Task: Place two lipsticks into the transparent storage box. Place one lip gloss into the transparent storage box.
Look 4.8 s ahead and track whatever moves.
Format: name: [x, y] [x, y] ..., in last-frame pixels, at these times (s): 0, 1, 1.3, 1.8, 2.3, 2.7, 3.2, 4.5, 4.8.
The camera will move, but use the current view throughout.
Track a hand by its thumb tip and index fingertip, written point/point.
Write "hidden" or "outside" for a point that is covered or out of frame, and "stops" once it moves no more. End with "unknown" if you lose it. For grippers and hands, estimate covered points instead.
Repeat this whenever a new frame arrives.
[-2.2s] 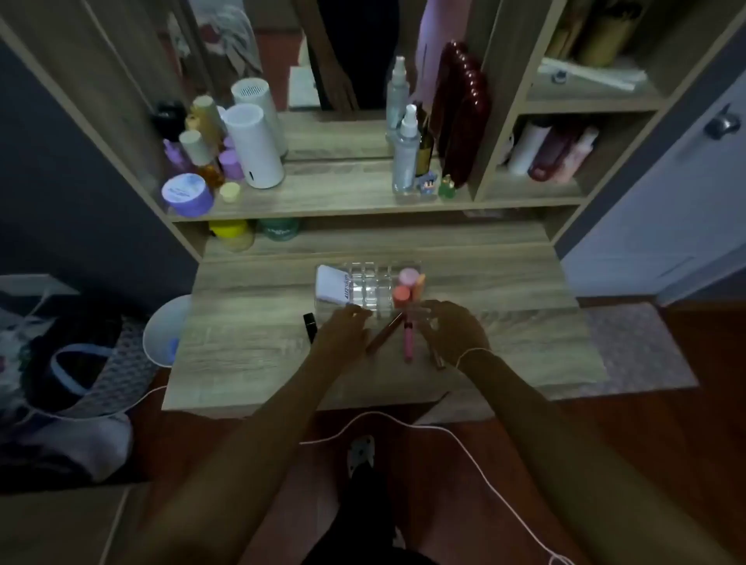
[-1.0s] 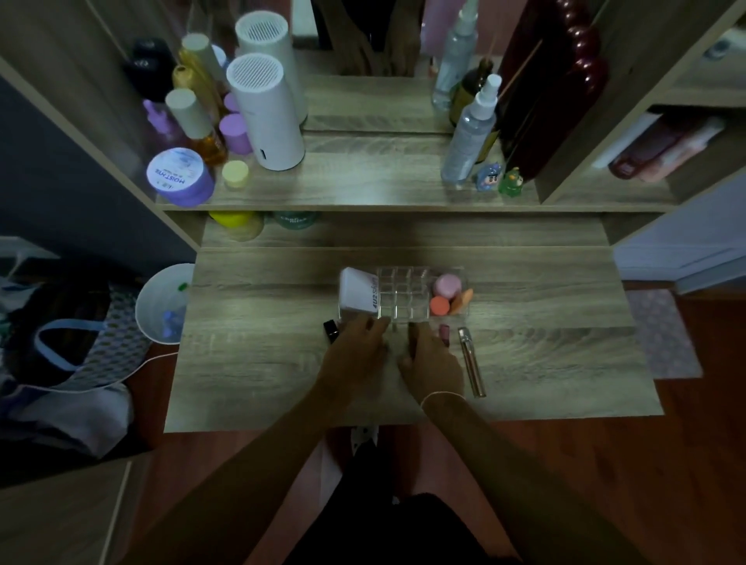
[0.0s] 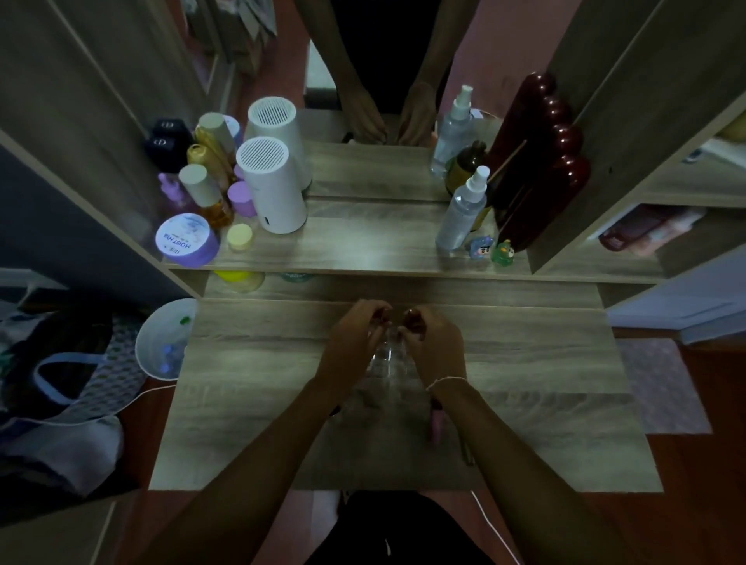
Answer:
pink lip gloss: [436, 419] [436, 419] [436, 419] [436, 419] [436, 419] [438, 409] [417, 417] [378, 339] [385, 342]
gold cosmetic tube with silver cap: [465, 443] [465, 443] [465, 443] [465, 443] [465, 443] [462, 412] [489, 419] [443, 324] [433, 325]
left hand: [385, 324]/[389, 310] [381, 325]/[377, 301] [380, 327]/[375, 303] [400, 341]/[400, 324] [443, 406]/[444, 391] [437, 417]/[430, 390] [423, 415]/[423, 390] [379, 343]/[383, 336] [386, 346]/[388, 338]
right hand: [400, 330]/[403, 319] [402, 328]/[408, 318] [403, 327]/[410, 312] [455, 316]/[463, 300] [513, 388]/[510, 370] [453, 416]/[471, 391] [469, 415]/[482, 397] [437, 331]/[437, 318] [425, 334]/[427, 314]

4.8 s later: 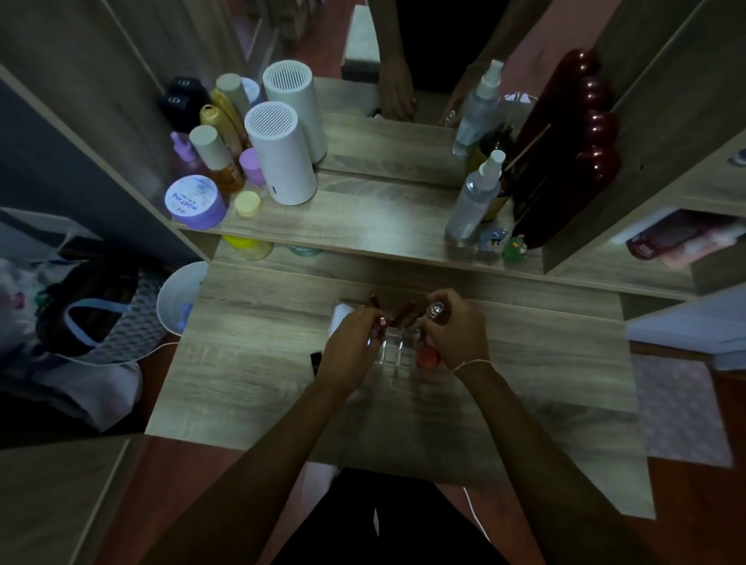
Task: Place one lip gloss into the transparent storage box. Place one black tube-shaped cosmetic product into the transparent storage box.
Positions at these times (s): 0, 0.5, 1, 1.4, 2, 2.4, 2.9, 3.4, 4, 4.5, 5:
black cosmetic tube: [316, 363] [316, 363] [316, 363] [316, 363] [316, 363] [322, 358] [327, 396] [406, 351] [394, 338] stops
left hand: [381, 330]/[384, 323] [375, 336]/[380, 328] [376, 335]/[375, 322] [342, 350]/[339, 333] [275, 388]/[270, 355] [282, 378]/[268, 340] [274, 394]/[263, 354] [337, 390]/[334, 345] [340, 376]/[326, 331] [347, 370]/[332, 323] [353, 338]/[352, 305]
right hand: [422, 323]/[426, 303] [417, 324]/[421, 308] [419, 328]/[428, 308] [434, 333]/[447, 312] [329, 377]/[326, 370] [315, 378]/[322, 349] [318, 407]/[331, 381] [399, 362]/[409, 351] [391, 343]/[395, 337] [389, 343]/[397, 334] [415, 323]/[415, 321]

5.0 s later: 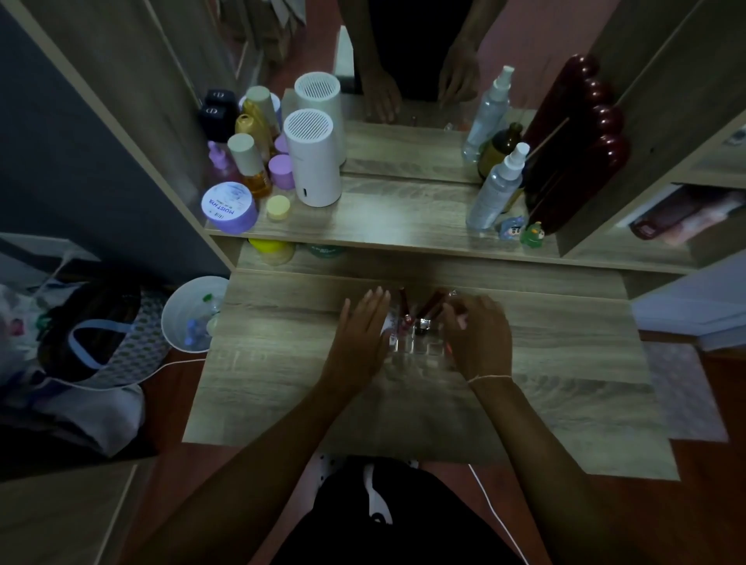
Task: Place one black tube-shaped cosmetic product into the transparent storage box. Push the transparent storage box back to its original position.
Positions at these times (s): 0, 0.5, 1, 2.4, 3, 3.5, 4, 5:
left hand: [387, 329]/[384, 298] [407, 293]/[398, 280] [414, 296]/[416, 287] [403, 305]/[407, 278] [398, 342]/[396, 306] [395, 335]/[392, 302] [388, 341]/[380, 308] [366, 375]/[354, 333]
right hand: [448, 309]/[447, 308] [438, 299]/[449, 291] [426, 303]/[428, 296] [445, 310]/[447, 289] [443, 311]/[448, 301] [443, 310]/[447, 298] [460, 315]/[461, 303] [458, 374]/[482, 350]

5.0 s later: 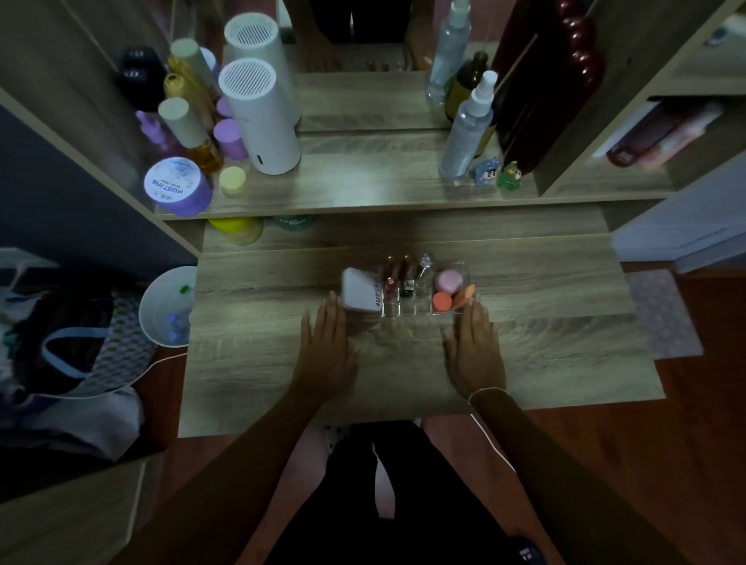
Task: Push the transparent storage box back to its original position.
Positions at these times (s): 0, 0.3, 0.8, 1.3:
transparent storage box: [404, 291] [418, 289] [468, 285] [514, 274]
left hand: [356, 344]/[338, 304] [368, 341]/[352, 301] [422, 337]/[404, 293] [470, 323]/[451, 284]
right hand: [448, 330]/[470, 303] [458, 330]/[482, 303] [506, 323]/[530, 298] [558, 308]/[574, 285]

